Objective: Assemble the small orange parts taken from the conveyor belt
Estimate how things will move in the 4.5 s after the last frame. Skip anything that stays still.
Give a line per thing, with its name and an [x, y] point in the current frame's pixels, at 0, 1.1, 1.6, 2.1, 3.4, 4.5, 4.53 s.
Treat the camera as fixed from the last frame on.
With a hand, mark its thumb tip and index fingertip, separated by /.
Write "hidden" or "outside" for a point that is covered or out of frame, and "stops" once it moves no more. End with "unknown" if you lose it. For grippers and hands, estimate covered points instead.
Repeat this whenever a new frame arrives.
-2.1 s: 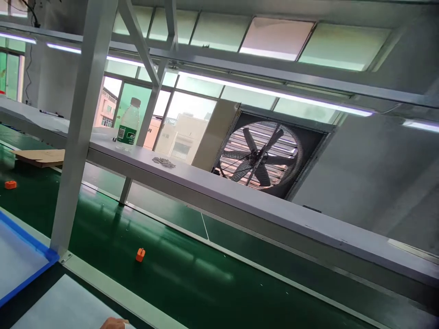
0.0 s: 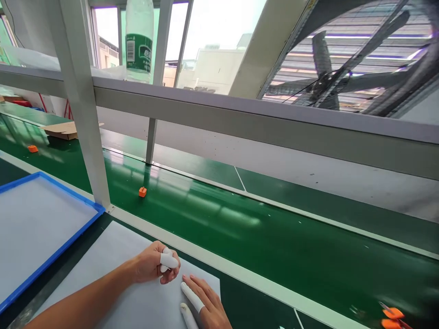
small orange plastic part: [392, 319] [392, 319] [392, 319] [392, 319] [273, 328] outside outside
left hand: [176, 265]/[175, 273] [191, 294]/[194, 294] [188, 294]/[190, 287] [192, 285]/[194, 286] unknown

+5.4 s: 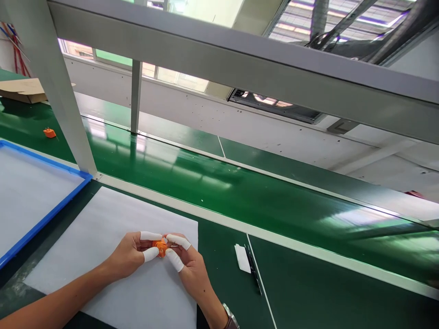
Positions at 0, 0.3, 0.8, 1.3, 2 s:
small orange plastic part: [161, 246] [160, 247] [162, 247] [157, 243] [193, 186]
left hand: [161, 249]/[167, 238] [160, 254]/[167, 239] [162, 248]/[168, 239] [161, 249]/[159, 230] [190, 183]/[186, 179]
right hand: [168, 252]/[165, 239] [165, 248]/[160, 236] [177, 242]/[171, 232] [177, 241]/[171, 235] [178, 242]/[172, 237]

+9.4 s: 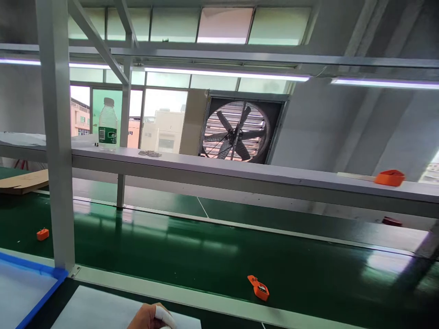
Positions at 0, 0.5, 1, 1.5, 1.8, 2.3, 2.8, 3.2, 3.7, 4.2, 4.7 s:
small orange plastic part: [260, 290] [260, 290] [260, 290] [260, 290] [253, 291] [256, 323] outside outside outside outside outside

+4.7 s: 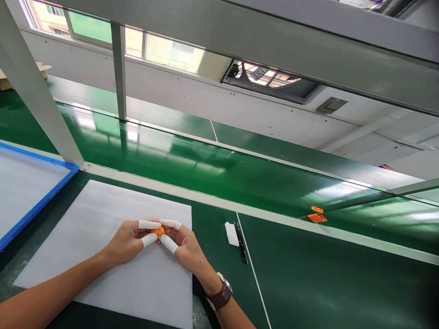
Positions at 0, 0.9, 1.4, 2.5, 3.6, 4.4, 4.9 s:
small orange plastic part: [159, 231] [153, 225] [188, 202] [129, 160] stops
left hand: [158, 234]/[164, 224] [157, 234]/[157, 214] [173, 199]/[170, 188] [165, 209]/[177, 209] [161, 213]/[174, 214] [160, 216]/[172, 215] [160, 211]/[176, 210]
right hand: [160, 237]/[158, 222] [170, 227]/[162, 218] [171, 227]/[165, 221] [174, 226]/[165, 217] [178, 234]/[167, 219] [180, 235]/[166, 223] [173, 226]/[165, 216]

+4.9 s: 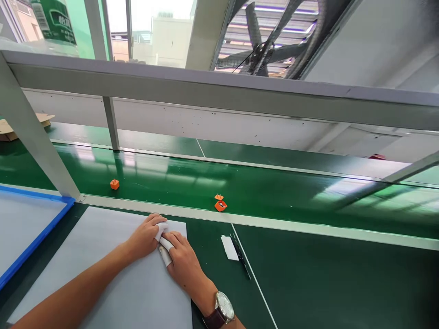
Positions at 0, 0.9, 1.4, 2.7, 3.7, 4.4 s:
small orange plastic part: [220, 205] [226, 205] [234, 295] [117, 249] [132, 241] [126, 243]
left hand: [154, 234]/[169, 231] [210, 203]/[206, 202] [172, 235]/[176, 235] [149, 254]/[156, 240] [151, 260]/[159, 245] [153, 257]/[158, 247]
right hand: [166, 247]/[157, 238] [164, 257]/[163, 251] [172, 243]/[165, 233] [159, 256]/[151, 246] [154, 257]/[155, 241] [155, 254]/[155, 239]

